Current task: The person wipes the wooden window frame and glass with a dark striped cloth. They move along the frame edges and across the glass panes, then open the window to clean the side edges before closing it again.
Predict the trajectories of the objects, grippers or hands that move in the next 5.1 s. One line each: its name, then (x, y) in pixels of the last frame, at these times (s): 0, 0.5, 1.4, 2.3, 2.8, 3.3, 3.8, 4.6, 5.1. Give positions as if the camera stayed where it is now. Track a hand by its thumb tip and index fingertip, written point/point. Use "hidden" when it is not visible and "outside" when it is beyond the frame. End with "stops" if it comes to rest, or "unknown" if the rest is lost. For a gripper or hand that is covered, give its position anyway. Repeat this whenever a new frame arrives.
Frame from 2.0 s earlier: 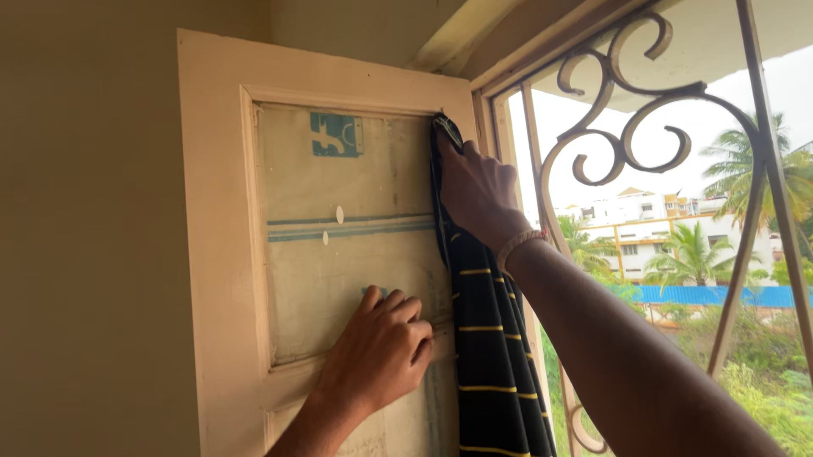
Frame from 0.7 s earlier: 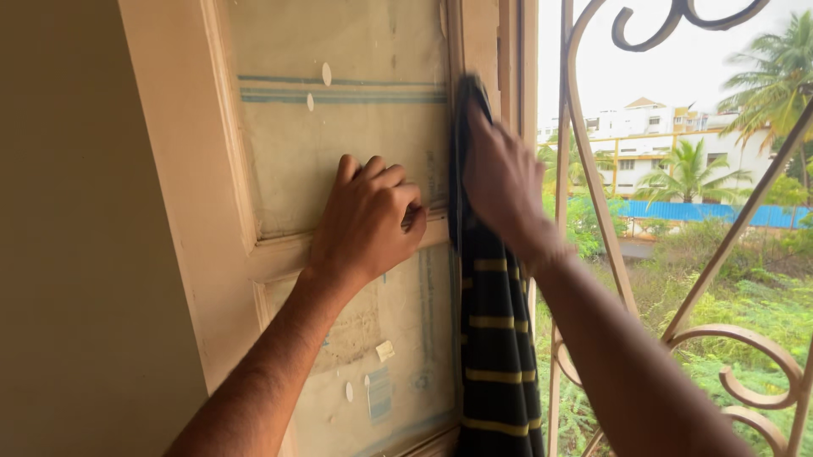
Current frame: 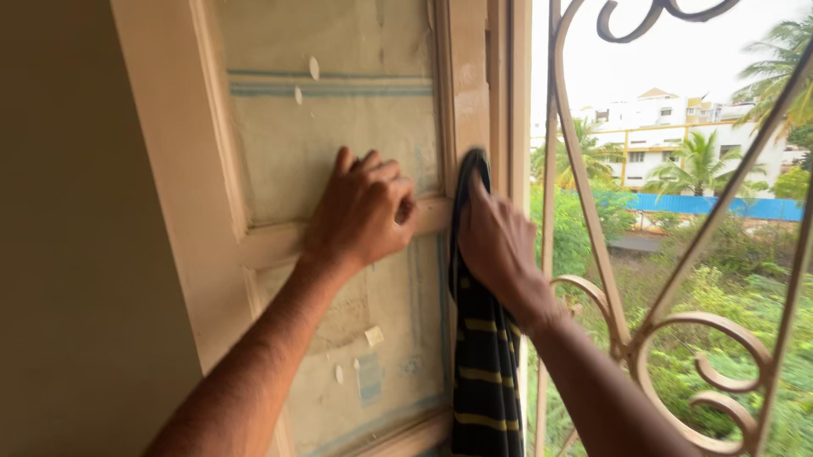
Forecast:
black cloth with yellow stripes: (485, 355) (488, 361) (483, 398) (486, 403) (489, 371) (476, 369) (472, 367) (459, 371) (452, 372)
left hand: (409, 202)/(398, 207) (405, 202)/(389, 209) (393, 186)/(399, 170) (207, 211)/(173, 223) (209, 213)/(176, 227) (212, 213)/(177, 223) (216, 211)/(184, 226) (216, 214)/(184, 229) (215, 217)/(177, 228)
right hand: (474, 204)/(475, 168) (473, 207)/(475, 185) (465, 243)/(467, 211) (455, 238)/(458, 234) (455, 215)/(456, 200) (439, 215)/(439, 196) (432, 206)/(443, 201) (410, 216)/(420, 207) (400, 218)/(412, 211)

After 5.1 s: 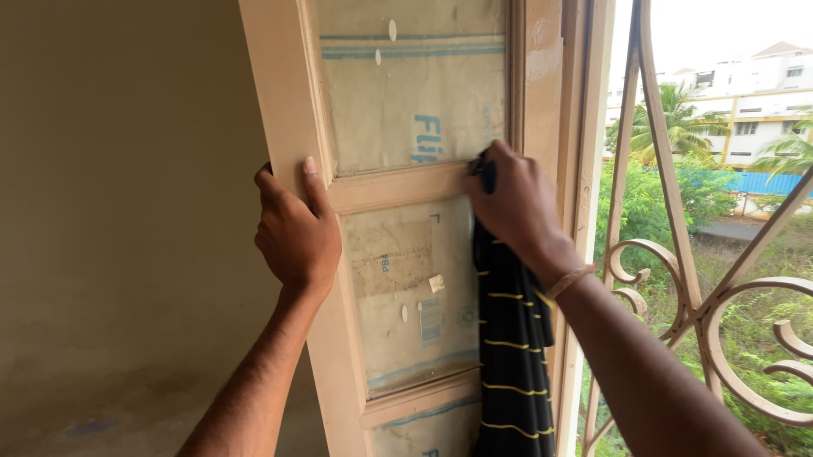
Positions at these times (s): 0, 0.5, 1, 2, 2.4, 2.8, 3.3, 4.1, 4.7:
black cloth with yellow stripes: (513, 330) (505, 324) (496, 335) (419, 339) (379, 345) (400, 353) (384, 354) (419, 353) (412, 365)
left hand: (309, 164)/(277, 172) (313, 168)/(287, 176) (313, 170)/(281, 174) (310, 174)/(282, 178) (309, 173)/(281, 170) (306, 171)/(275, 170) (309, 173)/(282, 174) (310, 174)/(282, 174) (325, 193)/(290, 185)
right hand: (475, 177)/(488, 171) (477, 176)/(493, 169) (480, 184)/(491, 178) (380, 199)/(397, 187) (338, 216)/(347, 199) (352, 232)/(338, 193) (344, 221)/(339, 183) (380, 205)/(372, 166) (354, 201)/(352, 166)

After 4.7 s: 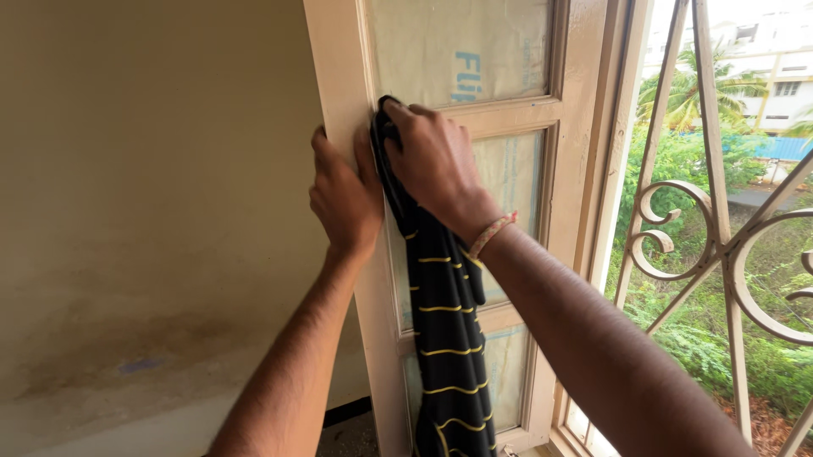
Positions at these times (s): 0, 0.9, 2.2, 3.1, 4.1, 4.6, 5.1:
black cloth with yellow stripes: (445, 305) (452, 319) (516, 296) (558, 298) (568, 303) (567, 301) (562, 298)
left hand: (361, 130)/(325, 123) (364, 163)/(325, 153) stops
right hand: (389, 140)/(387, 104) (403, 145)/(404, 107) (499, 124)/(503, 91) (556, 128)/(557, 96) (581, 161)/(581, 143) (567, 148)/(567, 123) (547, 121)/(548, 121)

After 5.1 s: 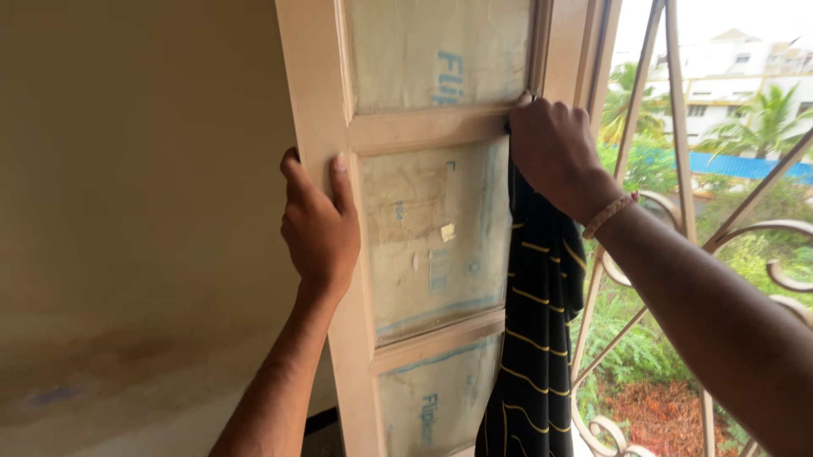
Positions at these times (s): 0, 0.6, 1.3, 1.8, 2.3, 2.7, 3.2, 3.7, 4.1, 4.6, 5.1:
black cloth with yellow stripes: (541, 298) (480, 330) (416, 347) (436, 335) (448, 367) (480, 363) (491, 378) (530, 400) (533, 386) (488, 373) (493, 365)
left hand: (337, 159)/(299, 149) (343, 161)/(298, 149) (337, 165)/(298, 153) (339, 166)/(300, 156) (346, 164)/(308, 153) outside/(426, 418) outside/(452, 446) (564, 393)/(552, 383) (322, 247)/(307, 253) (323, 153)/(308, 166) (323, 155)/(306, 167)
right hand: (524, 120)/(525, 120) (508, 162)/(488, 184) (370, 208)/(363, 173) (420, 209)/(408, 175) (400, 222)/(386, 204) (455, 146)/(449, 151) (495, 190)/(488, 184) (482, 193)/(494, 175) (460, 193)/(461, 172) (374, 220)/(370, 186) (399, 209)/(376, 173)

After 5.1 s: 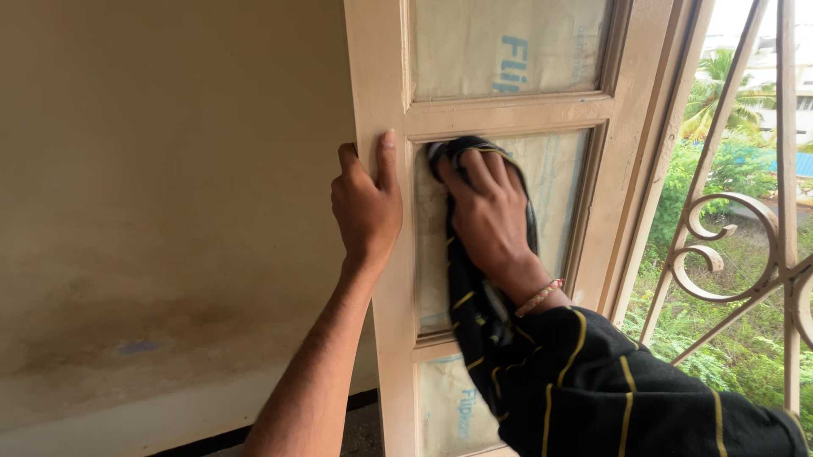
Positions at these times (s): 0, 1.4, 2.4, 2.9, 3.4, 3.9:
black cloth with yellow stripes: (553, 374) (552, 384) (544, 379) (552, 376) (541, 363) (526, 380)
right hand: (460, 198)/(440, 159) (469, 204)/(431, 189) (458, 183)/(461, 170) (457, 200)/(445, 182) (465, 157)/(457, 155) (434, 212)/(420, 157)

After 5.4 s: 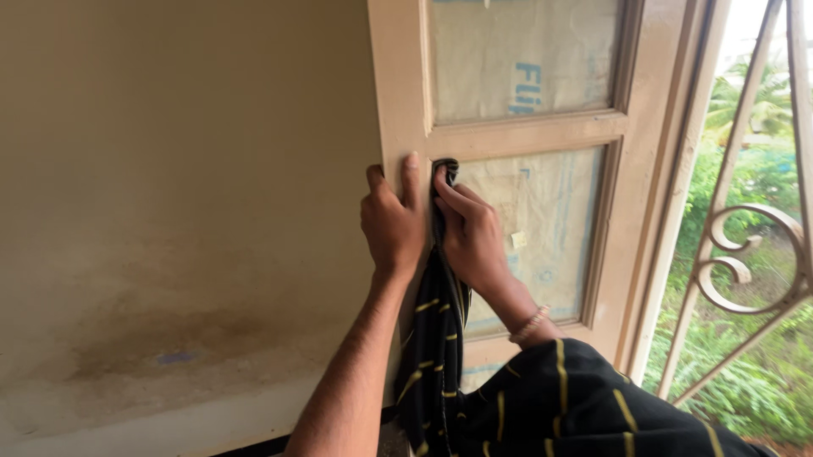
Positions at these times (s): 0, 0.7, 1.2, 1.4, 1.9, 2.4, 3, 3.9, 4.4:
black cloth with yellow stripes: (527, 394) (558, 390) (594, 407) (560, 403) (660, 411) (675, 440) (608, 441) (574, 430) (591, 410)
right hand: (442, 201)/(433, 172) (461, 217)/(437, 162) (514, 194)/(519, 146) (470, 229)/(449, 180) (607, 195)/(595, 163) (608, 238)/(593, 204) (509, 267)/(497, 226) (474, 256)/(453, 226) (475, 238)/(449, 206)

